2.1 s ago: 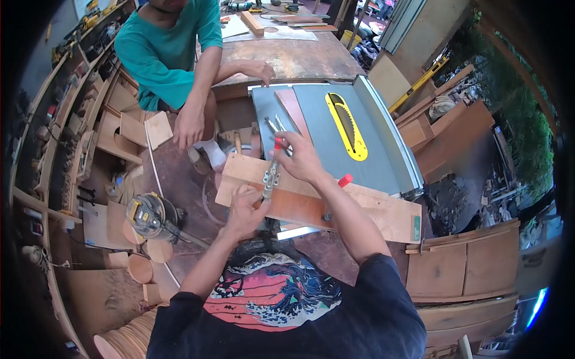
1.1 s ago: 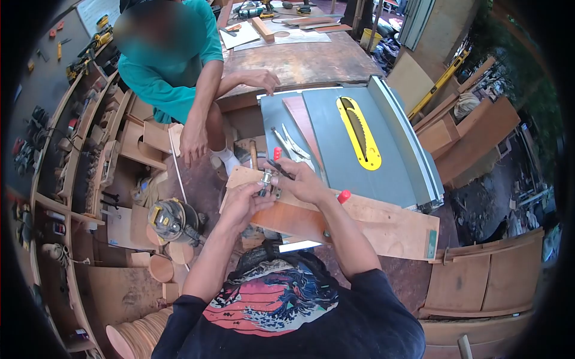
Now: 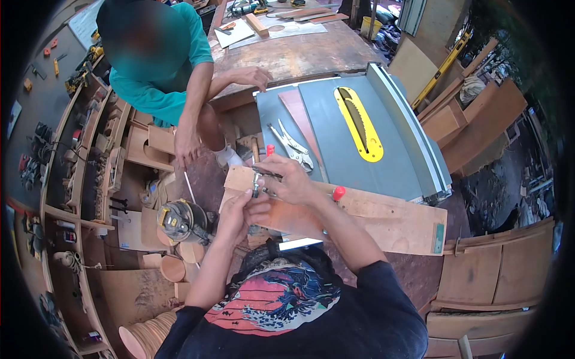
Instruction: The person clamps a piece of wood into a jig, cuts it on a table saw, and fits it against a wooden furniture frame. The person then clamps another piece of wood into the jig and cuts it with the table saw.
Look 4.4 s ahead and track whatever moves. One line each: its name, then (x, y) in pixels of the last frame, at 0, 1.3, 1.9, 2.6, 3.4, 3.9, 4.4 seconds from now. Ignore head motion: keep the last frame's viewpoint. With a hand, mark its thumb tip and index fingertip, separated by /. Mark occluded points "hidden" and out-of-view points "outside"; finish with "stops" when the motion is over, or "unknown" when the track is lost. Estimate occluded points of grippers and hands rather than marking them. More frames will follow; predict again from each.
reddish-brown rectangular wood piece: (287, 216) (287, 216) (287, 216) (287, 216) (288, 218) (284, 218) (271, 227)
small black wrench: (268, 173) (270, 158) (270, 157) (271, 151) (262, 165) (270, 151) (270, 157)
left hand: (251, 191)/(261, 190) (252, 186)/(258, 189) (248, 185)/(256, 186) (255, 217)/(251, 214) (260, 229)/(257, 202) (263, 228)/(259, 208) (253, 219)/(257, 211)
right hand: (262, 181)/(255, 165) (257, 170)/(257, 170) (256, 169)/(255, 172) (259, 158)/(262, 153) (250, 186)/(259, 179) (256, 162)/(266, 163) (258, 165)/(264, 158)

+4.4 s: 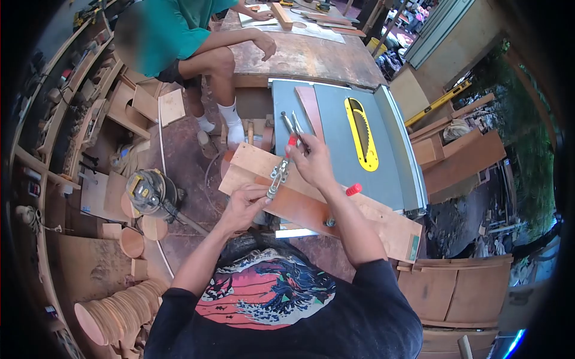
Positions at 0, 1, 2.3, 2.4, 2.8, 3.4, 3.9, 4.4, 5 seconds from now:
small black wrench: (300, 144) (288, 184) (291, 193) (292, 194) (291, 194) (280, 195) (254, 217) (222, 182) hidden
left hand: (268, 201)/(272, 193) (271, 201)/(275, 195) (272, 203)/(278, 200) (273, 201)/(279, 198) (274, 196)/(281, 200) (275, 195)/(281, 200) (244, 224)/(249, 210) (222, 178)/(224, 182) (215, 178)/(210, 171)
right hand: (288, 148)/(293, 143) (274, 190)/(271, 185) (289, 199)/(283, 185) (287, 201)/(283, 187) (287, 198)/(286, 188) (285, 202)/(284, 198) (261, 229)/(258, 206) (260, 244)/(261, 229) (370, 224)/(384, 207)

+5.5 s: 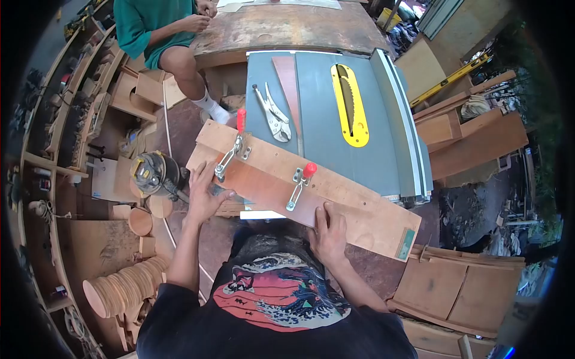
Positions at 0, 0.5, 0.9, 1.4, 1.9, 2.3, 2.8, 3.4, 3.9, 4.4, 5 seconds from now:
reddish-brown rectangular wood piece: (270, 191) (270, 191) (271, 192) (267, 190) (272, 191) (265, 196) (258, 204) (259, 200) (258, 198) (266, 199) (267, 205)
left hand: (232, 196)/(217, 163) (226, 192)/(215, 162) (224, 189)/(215, 168) (225, 190)/(214, 169) (224, 191)/(213, 167) (221, 194)/(212, 167) (214, 197)/(195, 176) (222, 188)/(217, 181) (225, 187)/(214, 179) (226, 185)/(212, 174) (225, 186)/(215, 174)
right hand: (314, 229)/(321, 209) (314, 233)/(325, 218) (310, 234)/(319, 223) (305, 208)/(324, 192) (312, 149)/(317, 154) (298, 238)/(325, 223) (305, 242)/(324, 230) (296, 248)/(321, 235) (299, 244)/(320, 221) (313, 243)/(321, 208) (316, 243)/(324, 214)

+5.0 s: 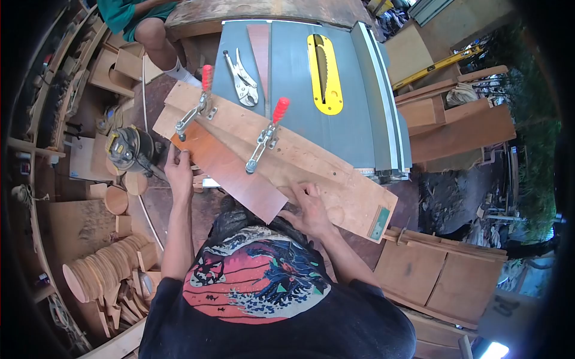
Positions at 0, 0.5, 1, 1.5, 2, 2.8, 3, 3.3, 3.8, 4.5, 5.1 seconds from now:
right hand: (281, 214)/(290, 181) (283, 214)/(287, 185) (274, 213)/(277, 186) (277, 216)/(282, 181) (281, 216)/(286, 180) (278, 216)/(286, 182) (280, 215)/(286, 180) (283, 214)/(290, 180) (285, 215)/(291, 185) (286, 214)/(295, 182) (289, 213)/(302, 177)

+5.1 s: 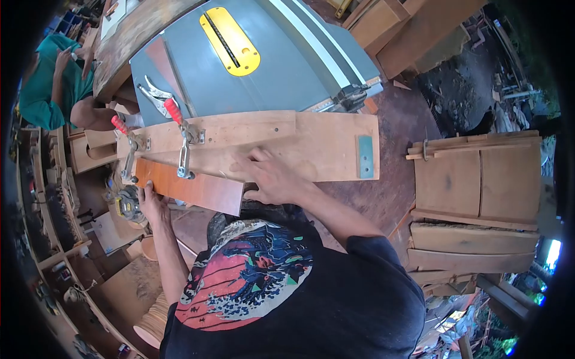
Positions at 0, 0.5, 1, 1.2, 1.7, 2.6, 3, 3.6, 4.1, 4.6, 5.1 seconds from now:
plywood jig with red toggle clamps: (238, 144) (238, 144) (238, 144) (238, 144) (238, 144) (238, 144) (238, 144) (232, 134) (243, 157) (344, 183) (346, 169)
reddish-brown rectangular wood piece: (188, 186) (188, 187) (192, 185) (192, 183) (193, 181) (178, 182) (174, 185) (186, 180) (195, 215) (309, 206) (306, 174)
left hand: (148, 182)/(146, 177) (146, 182)/(150, 182) (149, 181)/(152, 177) (151, 181)/(150, 177) (151, 180)/(149, 178) (149, 182)/(149, 179) (149, 183)/(150, 177) (153, 179)/(155, 173) (150, 206)/(153, 195) (276, 168)/(280, 157) (291, 145)/(269, 131)
right hand: (249, 194)/(236, 155) (255, 191)/(239, 149) (182, 131)/(191, 91) (170, 123)/(169, 103) (171, 134)/(160, 128) (118, 133)/(120, 108) (114, 156)/(109, 146) (394, 135)/(412, 135) (387, 210)/(386, 204) (400, 290)/(401, 275) (388, 282)/(391, 271)

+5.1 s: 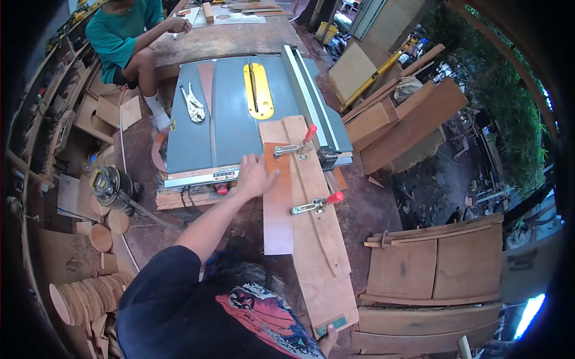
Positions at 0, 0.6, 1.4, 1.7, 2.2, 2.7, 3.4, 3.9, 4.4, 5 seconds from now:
plywood jig with red toggle clamps: (307, 220) (301, 203) (297, 189) (302, 183) (299, 184) (290, 191) (292, 186) (296, 191) (305, 210) (302, 188)
reddish-brown rectangular wood piece: (278, 199) (269, 180) (265, 166) (265, 160) (266, 159) (266, 162) (265, 158) (267, 165) (273, 188) (266, 160)
left hand: (275, 173)/(262, 159) (269, 151)/(261, 138) (271, 145)/(262, 123) (271, 141)/(260, 118) (266, 151)/(259, 128) (267, 166)/(256, 145) (262, 163)/(250, 141) (264, 173)/(252, 149) (267, 202)/(261, 170) (264, 172)/(253, 146)
right hand: (329, 325)/(333, 319) (315, 312)/(316, 307) (310, 296)/(309, 294) (312, 290)/(310, 288) (320, 290)/(316, 281) (315, 287)/(312, 277) (316, 287)/(314, 277) (318, 293)/(316, 283) (323, 314)/(319, 303) (320, 289)/(318, 280)

